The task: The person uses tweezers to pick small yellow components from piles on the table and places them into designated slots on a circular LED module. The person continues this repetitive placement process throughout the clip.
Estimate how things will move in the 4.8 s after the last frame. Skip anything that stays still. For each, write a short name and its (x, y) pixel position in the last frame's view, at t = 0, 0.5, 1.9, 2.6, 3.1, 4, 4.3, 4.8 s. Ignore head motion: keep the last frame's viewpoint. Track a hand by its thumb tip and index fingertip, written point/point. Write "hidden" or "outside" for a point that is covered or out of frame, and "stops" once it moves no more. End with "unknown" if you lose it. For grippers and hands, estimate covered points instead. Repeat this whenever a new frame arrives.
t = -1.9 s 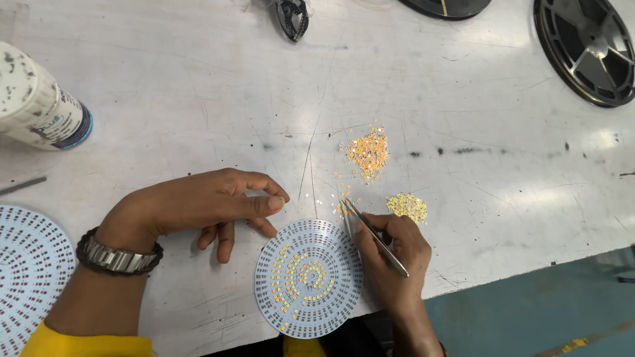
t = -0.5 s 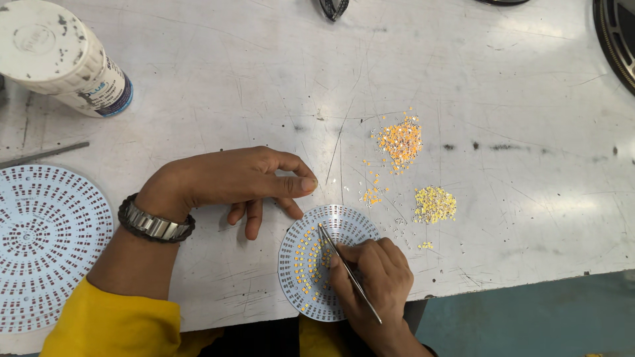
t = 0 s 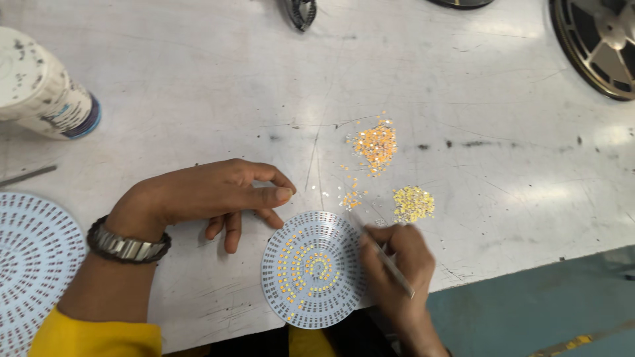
metal tweezers: (385, 258) (392, 245) (363, 288) (344, 291) (363, 291) (353, 288) (430, 287) (440, 291)
right hand: (364, 238)/(372, 232) (374, 229)/(383, 226) (342, 270)/(349, 266) (326, 274)/(335, 273) (342, 269)/(350, 267) (334, 273)/(342, 268) (409, 265)/(412, 261) (421, 275)/(426, 271)

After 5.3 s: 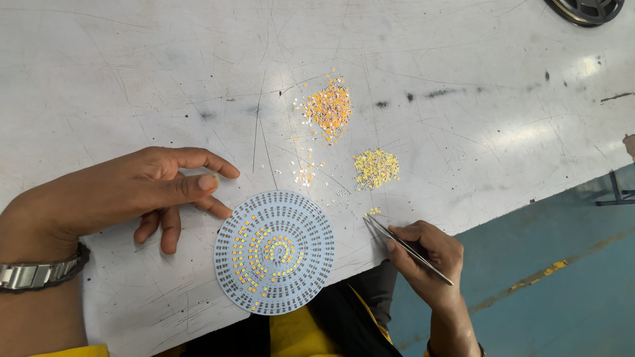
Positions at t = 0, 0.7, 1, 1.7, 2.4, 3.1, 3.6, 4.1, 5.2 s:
metal tweezers: (412, 251) (306, 256) (307, 256) (399, 221) (393, 222) (364, 227) (361, 225) (355, 226) (309, 257)
right hand: (390, 240)/(397, 236) (283, 248)/(290, 239) (282, 248)/(290, 240) (383, 206)/(386, 203) (372, 207)/(380, 202) (342, 216)/(348, 209) (338, 213)/(347, 205) (336, 214)/(344, 208) (291, 249)/(298, 241)

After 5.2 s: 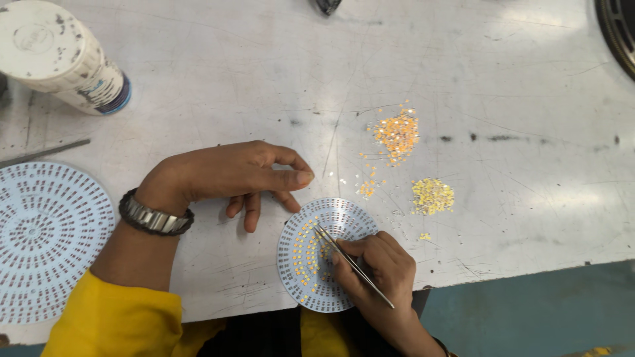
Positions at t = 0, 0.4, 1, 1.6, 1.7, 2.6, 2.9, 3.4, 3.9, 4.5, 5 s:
metal tweezers: (355, 267) (465, 246) (414, 252) (411, 249) (410, 249) (354, 268) (354, 268) (454, 289) (444, 304) (447, 272) (436, 258)
round LED board with yellow chips: (330, 255) (330, 255) (330, 255) (330, 255) (330, 255) (330, 255) (330, 255) (330, 255) (331, 254) (324, 235) (314, 238)
pile of yellow LED chips: (433, 195) (431, 197) (421, 201) stops
left hand: (311, 177)/(303, 180) (308, 176)/(304, 180) (308, 177)/(305, 179) (308, 177)/(305, 179) (308, 176)/(305, 180) (311, 179)/(306, 180) (313, 179)/(306, 179) (311, 177)/(304, 178) (312, 180)/(299, 179) (291, 135)/(294, 136) (242, 186)/(232, 144)
right hand: (339, 256)/(347, 249) (454, 225)/(460, 221) (394, 235)/(405, 231) (391, 234)/(403, 230) (391, 235)/(402, 229) (335, 253)/(346, 248) (334, 252)/(345, 247) (439, 277)/(437, 270) (449, 299)/(433, 306) (446, 261)/(440, 275) (428, 242)/(425, 258)

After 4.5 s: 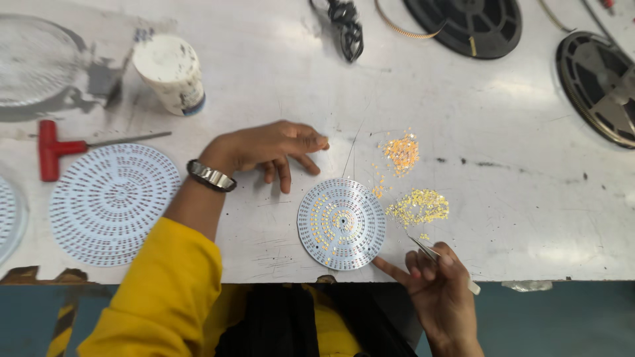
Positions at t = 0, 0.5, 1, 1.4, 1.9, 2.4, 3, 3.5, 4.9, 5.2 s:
metal tweezers: (443, 263) (434, 249) (467, 237) (429, 255) (439, 243) (448, 246) (450, 255) (464, 257) (422, 225) (420, 266)
left hand: (324, 139)/(320, 147) (286, 171)/(276, 144) (280, 241)/(258, 211) (285, 256)/(262, 214) (309, 264)/(262, 227) outside/(431, 303) (397, 313)/(393, 247) (370, 108)/(342, 117) (346, 145)/(332, 171) (355, 143)/(340, 164)
right hand: (442, 253)/(437, 266) (427, 235)/(424, 248) (455, 221)/(453, 218) (414, 248)/(416, 235) (424, 238)/(423, 225) (430, 232)/(435, 217) (434, 242)/(435, 232) (451, 242)/(457, 237) (405, 219)/(412, 209) (384, 239)/(391, 238)

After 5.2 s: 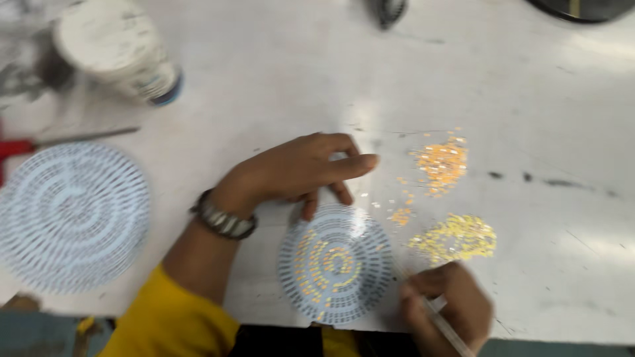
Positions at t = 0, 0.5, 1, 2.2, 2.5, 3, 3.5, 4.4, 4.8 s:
metal tweezers: (443, 325) (366, 287) (355, 283) (429, 253) (423, 255) (363, 304) (350, 294) (435, 251) (433, 252)
left hand: (374, 160)/(355, 174) (388, 173)/(365, 186) (389, 174)/(366, 185) (388, 175)/(355, 190) (388, 177)/(357, 188) (383, 184)/(357, 191) (381, 188)/(353, 193) (377, 187)/(349, 194) (377, 187)/(348, 196)
right hand: (401, 278)/(411, 278) (346, 267)/(354, 263) (335, 264)/(347, 261) (412, 234)/(421, 233) (406, 237)/(416, 234) (348, 277)/(359, 275) (330, 275)/(341, 270) (417, 231)/(429, 230) (414, 230)/(425, 233)

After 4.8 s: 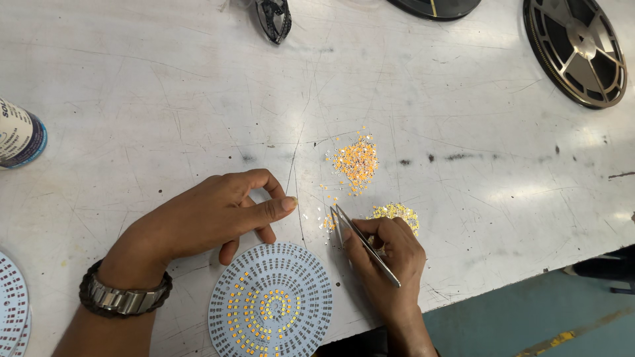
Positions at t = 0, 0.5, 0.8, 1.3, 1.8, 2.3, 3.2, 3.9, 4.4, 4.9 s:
metal tweezers: (368, 247) (367, 259) (311, 325) (298, 315) (373, 246) (361, 244) (368, 252) (300, 320) (369, 257) (359, 233)
left hand: (298, 201)/(277, 214) (298, 204)/(278, 211) (297, 205)/(278, 210) (299, 206)/(279, 211) (298, 204)/(276, 216) (297, 204)/(275, 217) (297, 207)/(278, 211) (297, 215)/(273, 219) (297, 212)/(273, 216) (295, 208)/(270, 218)
right hand: (347, 231)/(358, 230) (349, 243)/(355, 237) (288, 305)/(297, 298) (276, 301)/(285, 294) (356, 231)/(363, 228) (339, 234)/(348, 227) (350, 238)/(356, 232) (278, 304)/(288, 298) (347, 239)/(354, 236) (341, 220)/(350, 217)

